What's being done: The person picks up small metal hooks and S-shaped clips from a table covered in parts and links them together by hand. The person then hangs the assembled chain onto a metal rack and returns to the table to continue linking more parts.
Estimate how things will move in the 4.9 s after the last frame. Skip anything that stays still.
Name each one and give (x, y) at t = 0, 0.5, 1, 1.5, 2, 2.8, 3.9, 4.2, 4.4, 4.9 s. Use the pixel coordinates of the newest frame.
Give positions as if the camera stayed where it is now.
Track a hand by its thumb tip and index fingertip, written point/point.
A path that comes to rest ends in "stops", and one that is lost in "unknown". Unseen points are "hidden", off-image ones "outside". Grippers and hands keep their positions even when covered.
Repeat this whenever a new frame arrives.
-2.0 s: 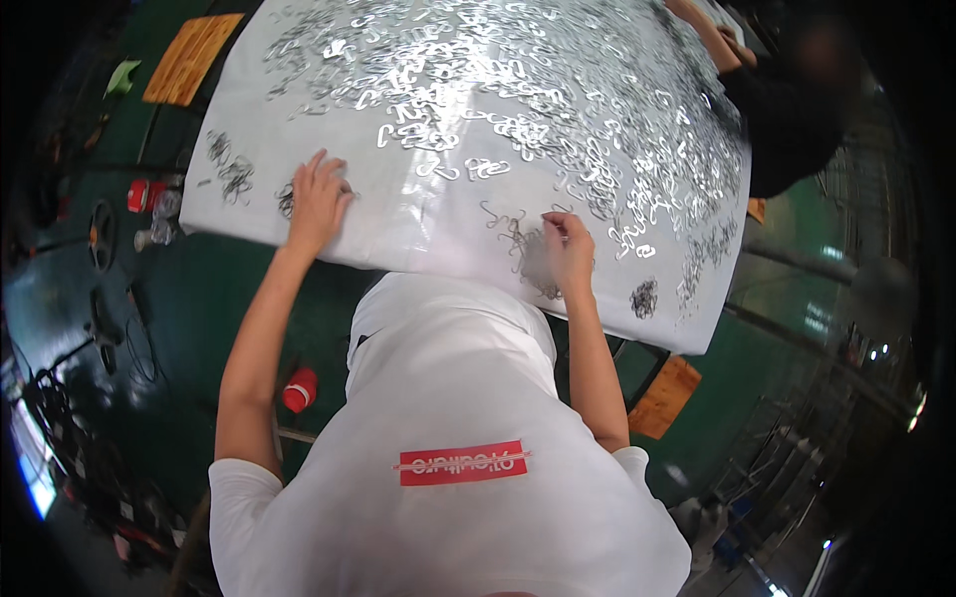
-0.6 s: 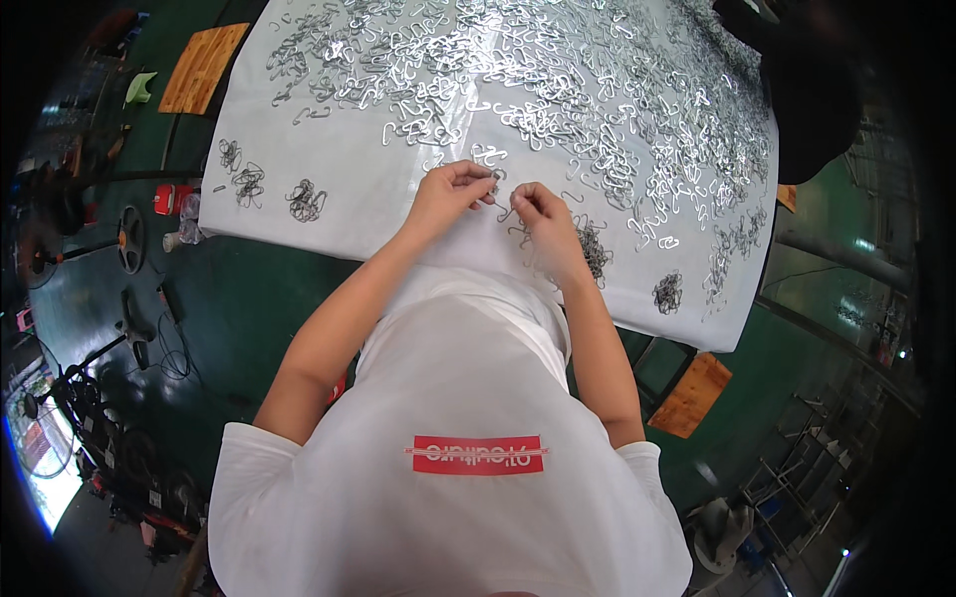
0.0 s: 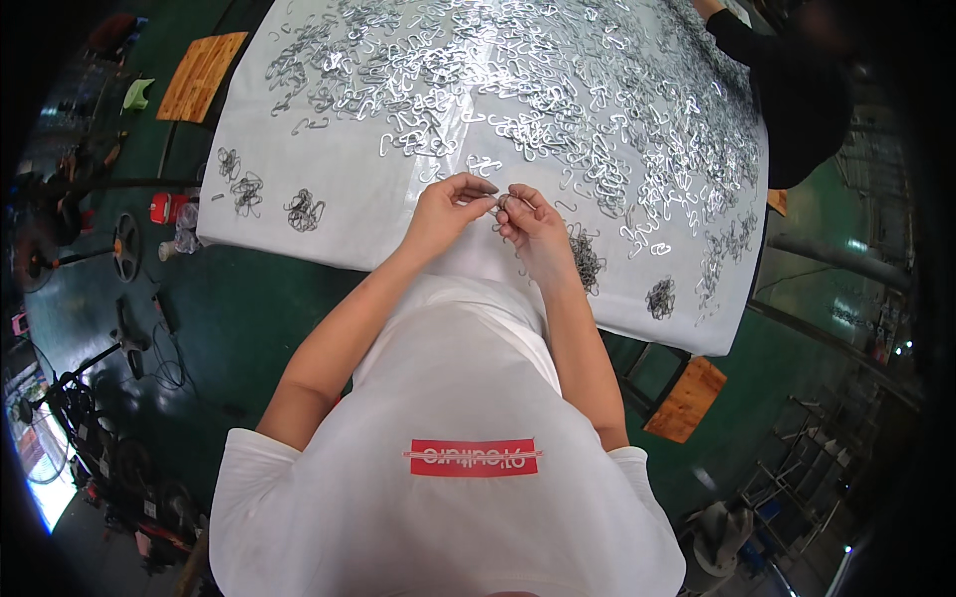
chain of linked metal hooks: (500, 203) (498, 197) (499, 205) (510, 203) (494, 198) (498, 192) (524, 197) (524, 196) (516, 190) (498, 168)
silver S-shaped clip: (435, 181) (435, 181) (435, 181) (445, 177) (494, 189) hidden hidden hidden hidden hidden
silver S-shaped clip: (488, 167) (488, 167) (488, 167) (488, 167) (488, 167) (488, 167) (491, 166) (499, 165) (518, 183) hidden
left hand: (489, 201)/(494, 189) (490, 205)/(497, 187) (491, 208)/(489, 198) (429, 181)/(435, 167) (486, 191)/(487, 185) (491, 192)/(494, 180) (478, 169)/(486, 161) (494, 172)/(495, 160) (509, 187)/(511, 179) (490, 166)/(493, 156)
right hand: (509, 200)/(508, 191) (511, 193)/(515, 185) (509, 194)/(519, 188) (520, 194)/(530, 188) (500, 201)/(511, 189) (549, 207)/(557, 204) (538, 194)/(537, 191) (532, 192)/(531, 190) (524, 191)/(524, 190) (518, 197)/(518, 195)

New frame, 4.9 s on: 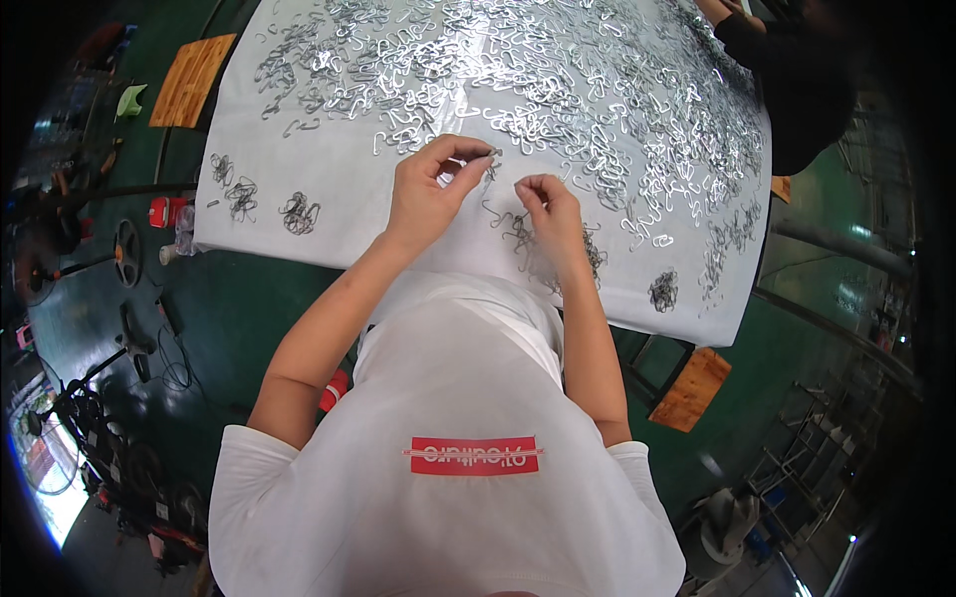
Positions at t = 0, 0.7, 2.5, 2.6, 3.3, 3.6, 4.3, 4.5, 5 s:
chain of linked metal hooks: (493, 166) (479, 172) (527, 180) (529, 180) (518, 165) (513, 154) (476, 150) (493, 163) (518, 165)
left hand: (485, 164)/(487, 153) (470, 174)/(470, 164) (474, 161)/(481, 149) (476, 156)/(484, 144) (514, 148)/(520, 140) (510, 140)/(518, 128) (469, 142)/(474, 127) (476, 163)/(477, 149) (496, 171)/(498, 159)
right hand: (515, 192)/(516, 190) (506, 177)/(505, 168) (543, 173)/(547, 174) (543, 173)/(547, 174) (520, 168)/(523, 160) (522, 170)/(525, 158) (508, 183)/(518, 170) (513, 163)/(531, 143) (536, 152)/(556, 146)

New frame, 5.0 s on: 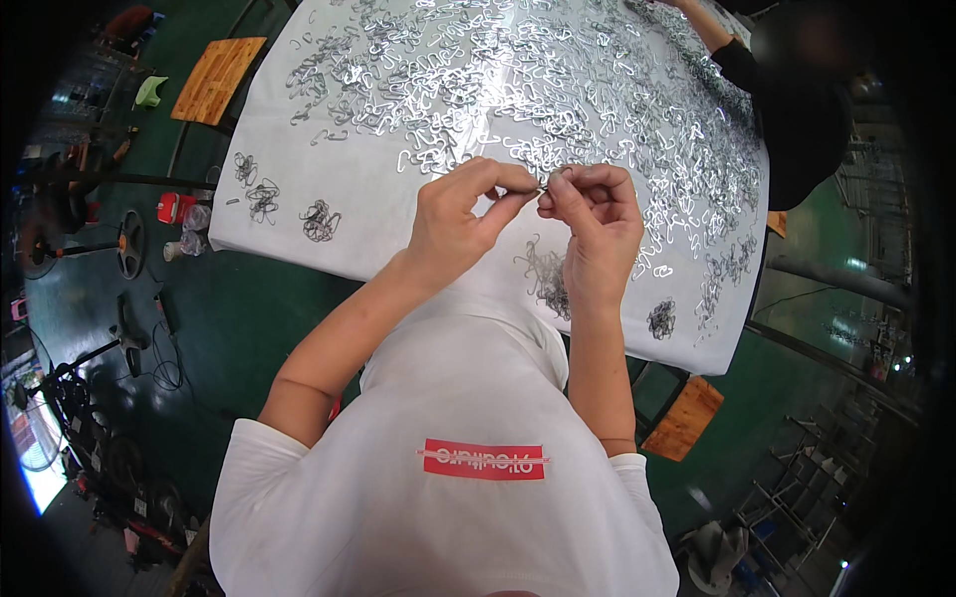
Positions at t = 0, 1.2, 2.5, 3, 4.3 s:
chain of linked metal hooks: (542, 190) (571, 173) (551, 167) (596, 183) (567, 133)
left hand: (521, 194)/(525, 183) (577, 156)/(580, 144) (541, 161)/(544, 149) (577, 179)/(584, 167) (492, 86)/(499, 73)
right hand: (560, 179)/(578, 174) (568, 181)/(586, 172) (546, 233)/(545, 241) (624, 169)/(611, 166) (641, 107)/(635, 108)

